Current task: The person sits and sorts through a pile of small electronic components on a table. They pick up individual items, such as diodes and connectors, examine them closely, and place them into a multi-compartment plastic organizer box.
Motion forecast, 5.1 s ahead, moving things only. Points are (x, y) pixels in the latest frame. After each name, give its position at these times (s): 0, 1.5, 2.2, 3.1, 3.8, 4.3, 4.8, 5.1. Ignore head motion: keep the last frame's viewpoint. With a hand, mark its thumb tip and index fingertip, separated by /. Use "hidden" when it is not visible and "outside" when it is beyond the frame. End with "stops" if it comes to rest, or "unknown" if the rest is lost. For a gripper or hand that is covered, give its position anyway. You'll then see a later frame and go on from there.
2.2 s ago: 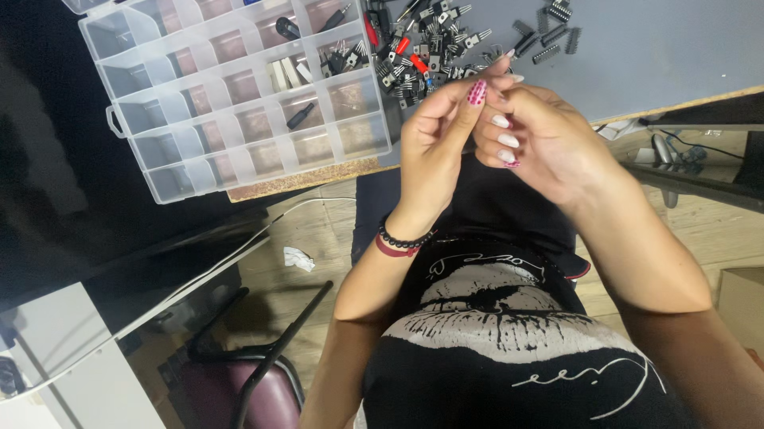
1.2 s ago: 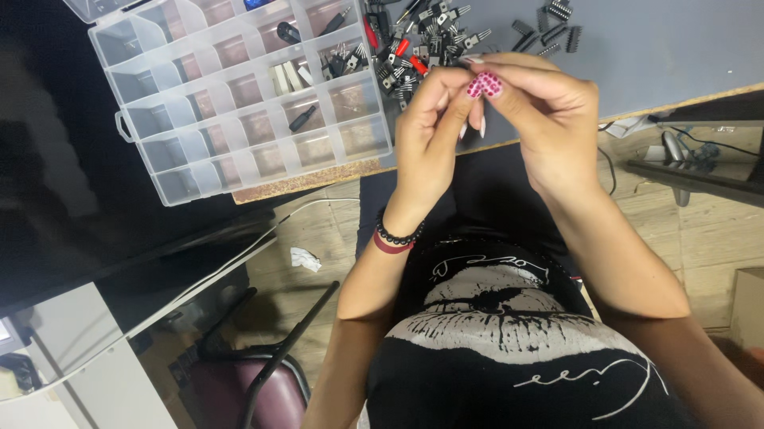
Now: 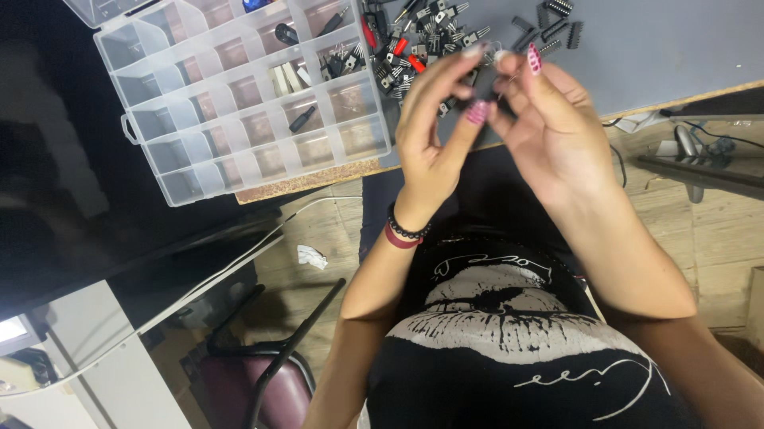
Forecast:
small diode with thin wire leads: hidden (474, 95) (476, 95) (480, 94) (496, 90) (482, 91) (480, 88) (474, 86)
left hand: (479, 104)/(474, 61) (460, 91)/(474, 78) (464, 89)/(463, 109) (467, 87)/(485, 78) (445, 90)/(477, 76) (464, 94)/(482, 92) (479, 109)/(486, 75) (469, 98)/(472, 80)
right hand: (523, 69)/(515, 69) (483, 93)/(465, 105) (481, 91)/(472, 119) (488, 92)/(463, 88) (504, 97)/(489, 124) (494, 99)/(470, 95) (495, 89)/(478, 107) (487, 84)/(478, 111)

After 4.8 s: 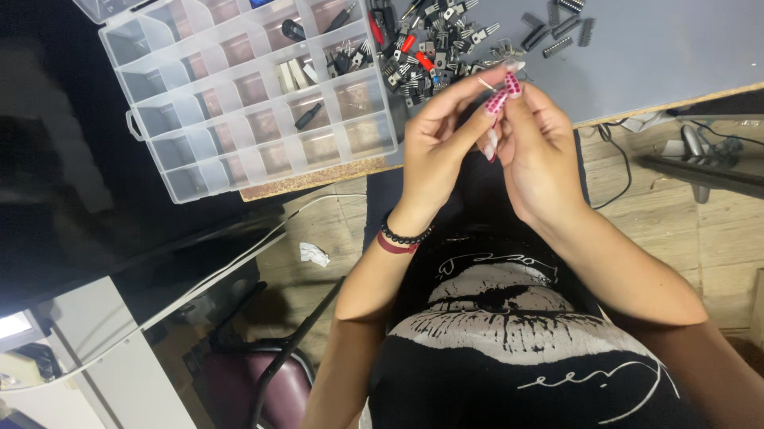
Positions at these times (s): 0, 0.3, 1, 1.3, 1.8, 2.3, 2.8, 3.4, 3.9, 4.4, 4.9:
small diode with thin wire leads: (491, 88) (486, 85) (480, 83) (483, 90) (471, 103) (460, 116) (360, 98) (361, 105) stops
left hand: (491, 110)/(499, 75) (481, 99)/(485, 80) (459, 102)/(467, 93) (457, 100)/(465, 102) (465, 109)/(464, 77) (413, 131)/(424, 107) (416, 197)/(423, 197) (438, 187)/(446, 184) (444, 150)/(450, 146) (458, 126)/(469, 120) (487, 98)/(498, 81)
right hand: (508, 90)/(490, 108) (499, 84)/(489, 112) (468, 94)/(476, 129) (481, 96)/(477, 124) (484, 95)/(481, 133) (457, 109)/(450, 141) (341, 90)/(342, 83) (450, 30)/(457, 16) (479, 74)/(503, 43) (507, 33)/(516, 32) (512, 48)/(524, 48)

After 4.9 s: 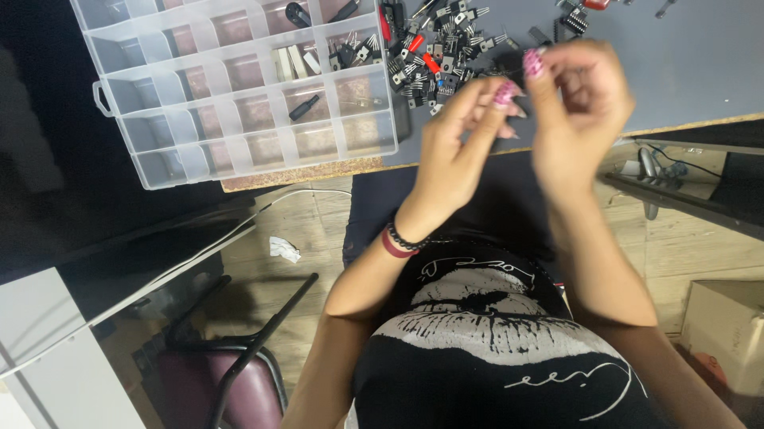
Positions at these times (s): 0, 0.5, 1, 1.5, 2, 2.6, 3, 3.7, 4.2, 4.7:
small diode with bent wire leads: (521, 69) hidden hidden hidden hidden (484, 93) (479, 102) (481, 109) (482, 113) (478, 118)
left hand: (504, 106)/(513, 90) (500, 115)/(506, 105) (498, 125)/(505, 109) (474, 132)/(479, 148) (465, 108)/(464, 135) (474, 113)/(471, 137) (470, 123)/(469, 141) (472, 129)/(477, 143) (481, 131)/(481, 142) (476, 134)/(476, 142)
right hand: (531, 59)/(543, 61) (504, 89)/(514, 90) (492, 100)/(506, 97) (500, 112)/(504, 111) (494, 101)/(482, 97) (491, 83)/(479, 103) (499, 77)/(480, 90) (485, 99)/(476, 118) (497, 87)/(472, 104) (482, 95)/(474, 117)

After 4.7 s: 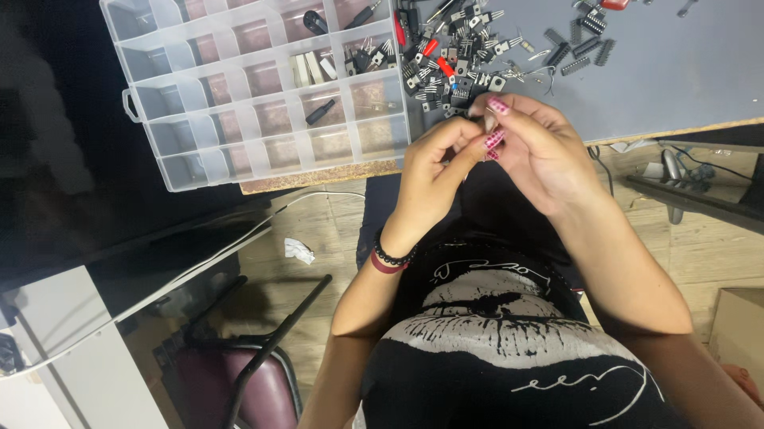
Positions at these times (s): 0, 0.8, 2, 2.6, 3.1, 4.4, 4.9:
small diode with bent wire leads: (493, 124) (485, 120) (486, 128) (493, 138) (476, 117) (480, 151) (477, 133)
left hand: (491, 140)/(490, 148) (472, 131)/(467, 112) (473, 131)/(485, 124) (476, 141)/(485, 137) (453, 132)/(454, 104) (496, 174)/(496, 130) (486, 144)/(486, 112)
right hand: (496, 101)/(489, 123) (494, 115)/(478, 108) (500, 115)/(489, 115) (490, 128)/(480, 135) (494, 117)/(481, 130) (497, 142)/(483, 141) (488, 124)/(472, 127)

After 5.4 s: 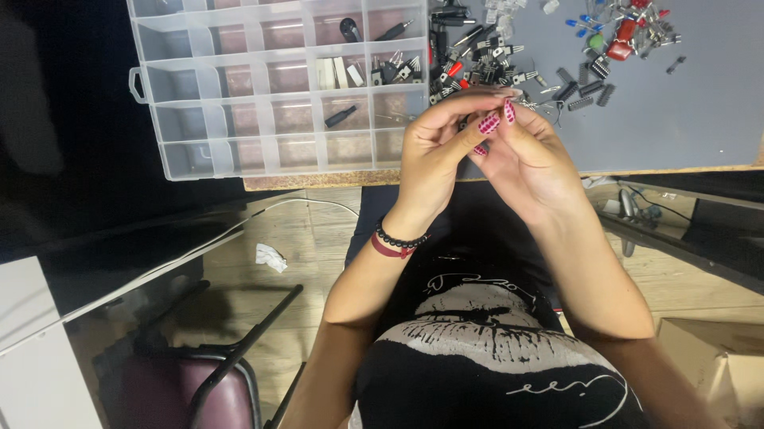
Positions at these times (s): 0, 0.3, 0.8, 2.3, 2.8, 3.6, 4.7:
small diode with bent wire leads: (500, 114) hidden hidden (399, 106) hidden hidden hidden
black transistor with metal tab: hidden hidden hidden hidden hidden (509, 73) (505, 108)
left hand: (496, 122)/(501, 99) (484, 123)/(487, 88) (456, 111)/(461, 87) (453, 190)/(459, 208) (499, 193)/(502, 209) (477, 140)/(487, 146) (492, 106)/(490, 130)
right hand: (501, 111)/(484, 116) (489, 109)/(473, 115) (467, 106)/(452, 106) (408, 100)/(407, 92) (464, 100)/(463, 57) (516, 58)/(517, 59) (522, 84)/(501, 69)

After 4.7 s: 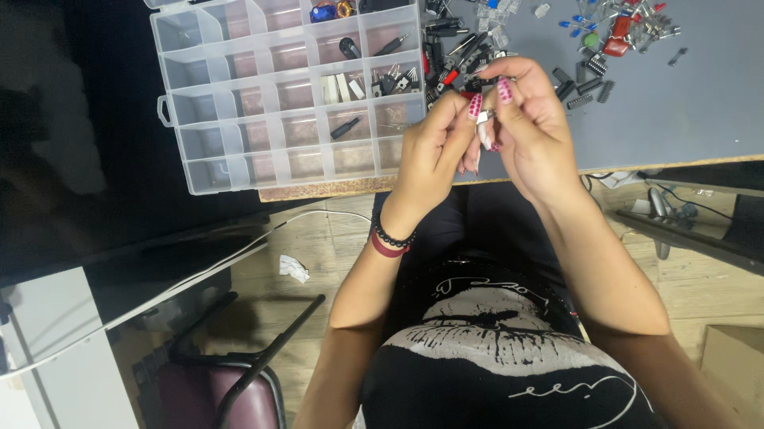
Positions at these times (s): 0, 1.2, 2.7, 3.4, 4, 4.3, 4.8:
black transistor with metal tab: (486, 114) (483, 98) (486, 119) hidden hidden (466, 105) hidden
thin bent wire component: hidden hidden hidden hidden hidden (492, 112) (541, 123)
left hand: (472, 114)/(474, 136) (465, 110)/(483, 147) (469, 122)/(497, 108) (471, 118)/(480, 107) (466, 120)/(478, 107) (455, 118)/(448, 97) (408, 81)/(388, 84)
right hand: (499, 91)/(481, 79) (498, 106)/(482, 126) (488, 110)/(501, 142) (471, 110)/(480, 134) (482, 119)/(473, 133) (512, 110)/(498, 114) (569, 103)/(559, 117)

